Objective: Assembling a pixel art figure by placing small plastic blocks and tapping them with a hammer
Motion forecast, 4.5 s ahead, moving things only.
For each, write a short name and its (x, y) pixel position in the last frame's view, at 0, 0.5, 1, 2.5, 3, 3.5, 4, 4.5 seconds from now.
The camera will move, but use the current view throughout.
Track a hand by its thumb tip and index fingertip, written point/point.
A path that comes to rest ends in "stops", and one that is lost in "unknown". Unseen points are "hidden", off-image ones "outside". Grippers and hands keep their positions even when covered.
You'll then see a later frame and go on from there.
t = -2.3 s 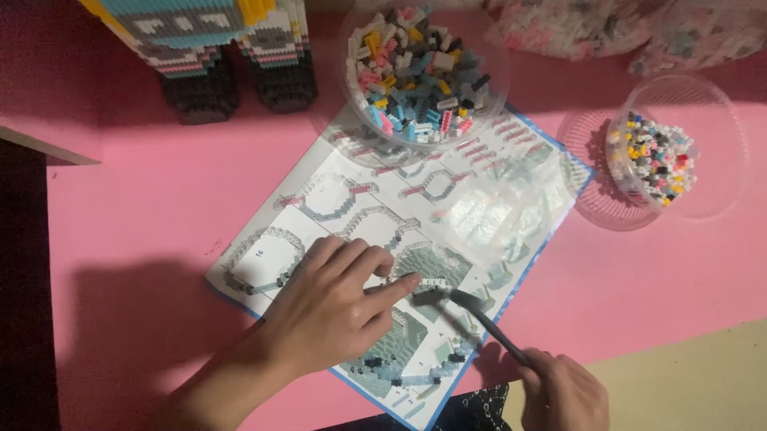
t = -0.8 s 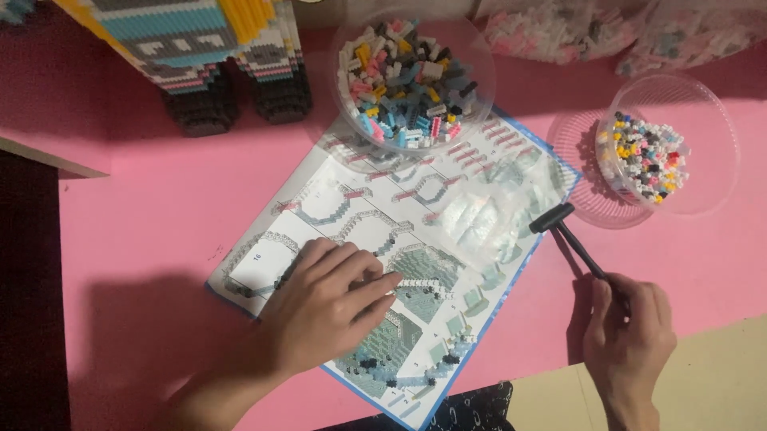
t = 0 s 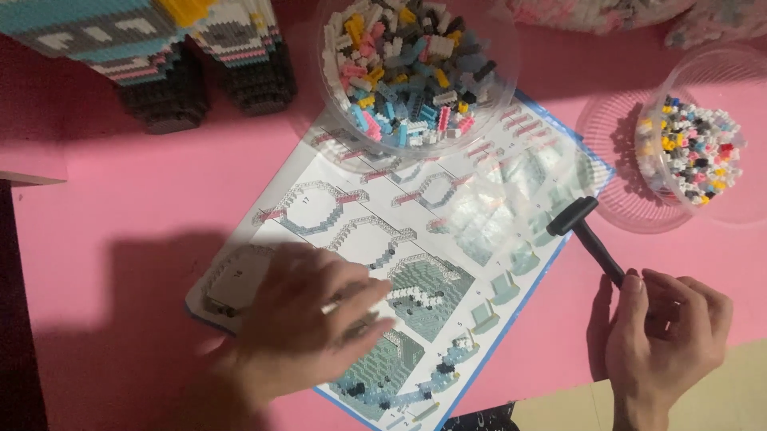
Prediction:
left hand: (395, 321)/(384, 286) (420, 356)/(433, 307) (409, 351)/(420, 288) (389, 301)/(379, 294) (396, 312)/(386, 306) (410, 338)/(427, 297) (409, 332)/(424, 302) (408, 332)/(421, 299)
right hand: (637, 277)/(649, 272) (648, 274)/(666, 271) (687, 163)/(698, 168) unknown

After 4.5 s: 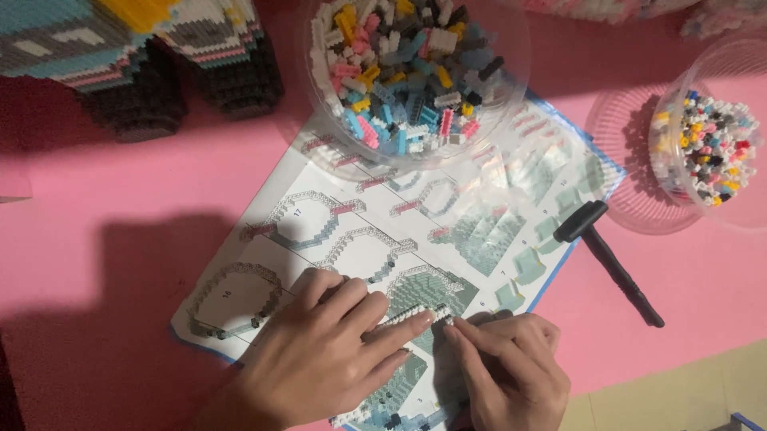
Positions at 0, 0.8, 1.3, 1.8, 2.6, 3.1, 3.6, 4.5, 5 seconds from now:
small black hammer: (609, 260) (609, 260) (609, 260) (609, 260) (524, 351) (533, 350) (507, 344) (579, 249) (579, 249)
left hand: (414, 350)/(427, 315) (412, 347)/(426, 315) (410, 349)/(428, 312) (408, 349)/(426, 314) (410, 346)/(418, 305) (409, 344)/(417, 308) (407, 343)/(419, 307) (403, 336)/(399, 314) (391, 316)/(396, 310)
right hand: (446, 330)/(452, 327) (441, 326)/(450, 327) (440, 324)/(450, 324) (571, 289)/(607, 272) (555, 363)/(540, 358) (562, 369)/(544, 357) (551, 363)/(533, 358) (490, 345)/(490, 326) (474, 350)/(464, 310)

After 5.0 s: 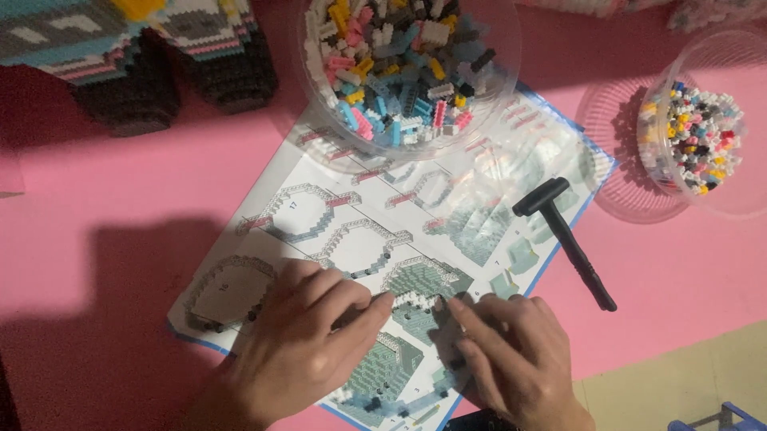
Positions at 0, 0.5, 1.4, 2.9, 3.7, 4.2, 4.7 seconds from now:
left hand: (383, 307)/(388, 301) (377, 290)/(380, 295) (381, 288)/(379, 293) (418, 314)/(427, 258) (416, 306)/(426, 259) (415, 305)/(411, 274) (423, 319)/(422, 270)
right hand: (465, 340)/(456, 300) (427, 348)/(425, 300) (432, 360)/(440, 308) (445, 306)/(448, 304) (444, 324)/(445, 305) stops

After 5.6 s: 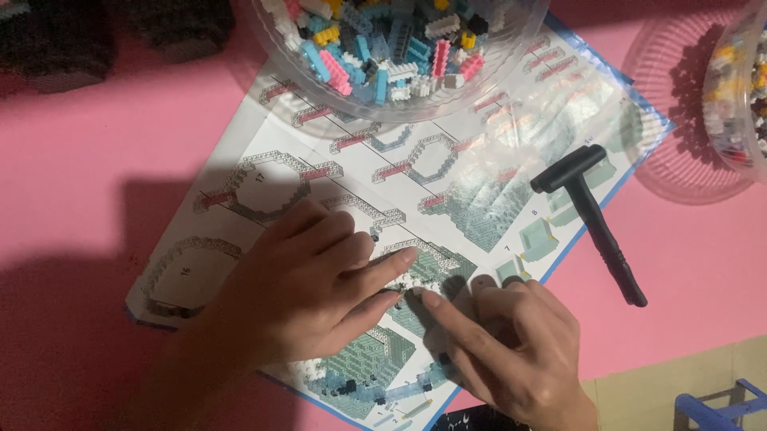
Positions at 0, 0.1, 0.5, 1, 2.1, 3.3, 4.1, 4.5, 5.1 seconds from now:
small white block: hidden hidden hidden hidden hidden (489, 294) (481, 283) (462, 279) (459, 290)
left hand: (399, 289)/(407, 255) (398, 291)/(408, 256) (396, 290)/(420, 250) (401, 290)/(423, 253) (423, 287)/(421, 254) (421, 287)/(423, 252) (425, 286)/(414, 255) stops
right hand: (446, 324)/(428, 297) (453, 325)/(434, 294) (451, 324)/(437, 293) (458, 323)/(441, 297) (572, 258)/(558, 243) (497, 304)/(503, 296) (483, 305)/(487, 268) (462, 304)/(468, 261) (457, 315)/(465, 282)

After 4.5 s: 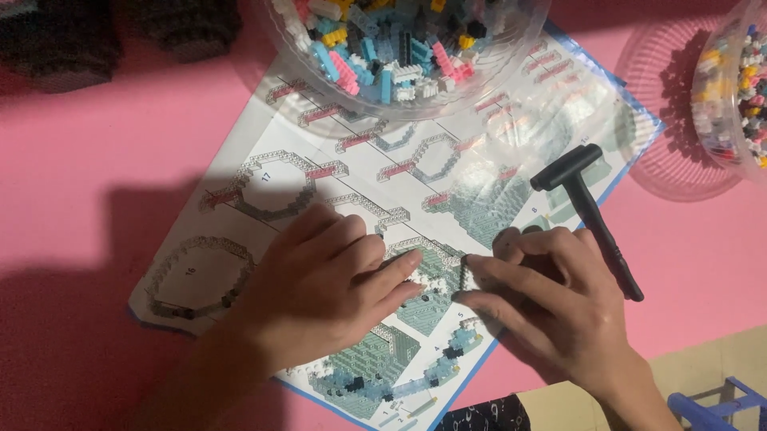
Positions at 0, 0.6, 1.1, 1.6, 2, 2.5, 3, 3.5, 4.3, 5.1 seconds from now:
small black hammer: (592, 218) (592, 218) (592, 218) (592, 218) (592, 218) (592, 218) (591, 225) (524, 341) (525, 312) (596, 209)
ring-shaped white and blue block assembly: (388, 335) (386, 336) (385, 336) (384, 337) (383, 338) (380, 340) (380, 341) (376, 343) (374, 345) (380, 345)
small white block: (464, 277) (461, 287) (450, 298) (450, 296) hidden hidden hidden hidden hidden hidden
right hand: (464, 302)/(470, 259) (460, 312)/(467, 279) (453, 321)/(451, 287) (451, 316)/(454, 289) (452, 320)/(449, 284) (447, 292)/(474, 308) (584, 262)/(617, 241) (578, 352)/(559, 351) (586, 336)/(567, 324) (635, 231)/(639, 230)

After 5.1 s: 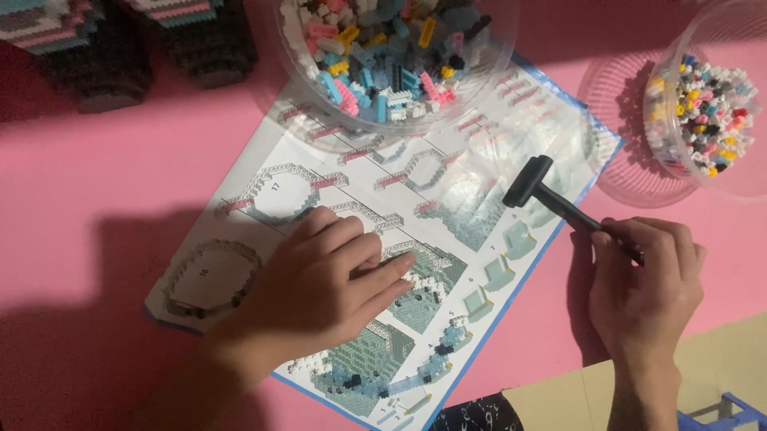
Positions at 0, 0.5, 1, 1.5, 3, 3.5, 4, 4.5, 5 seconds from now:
left hand: (409, 281)/(411, 261) (415, 283)/(413, 261) (418, 295)/(409, 256) (417, 290)/(415, 261) (410, 300)/(417, 249) stops
right hand: (609, 233)/(612, 232) (437, 318)/(466, 295) (441, 309)/(444, 279) (440, 307)/(445, 282) (452, 306)/(447, 278) (461, 300)/(452, 281) (482, 300)/(457, 296) (481, 308)/(444, 294) (481, 288)/(471, 279)

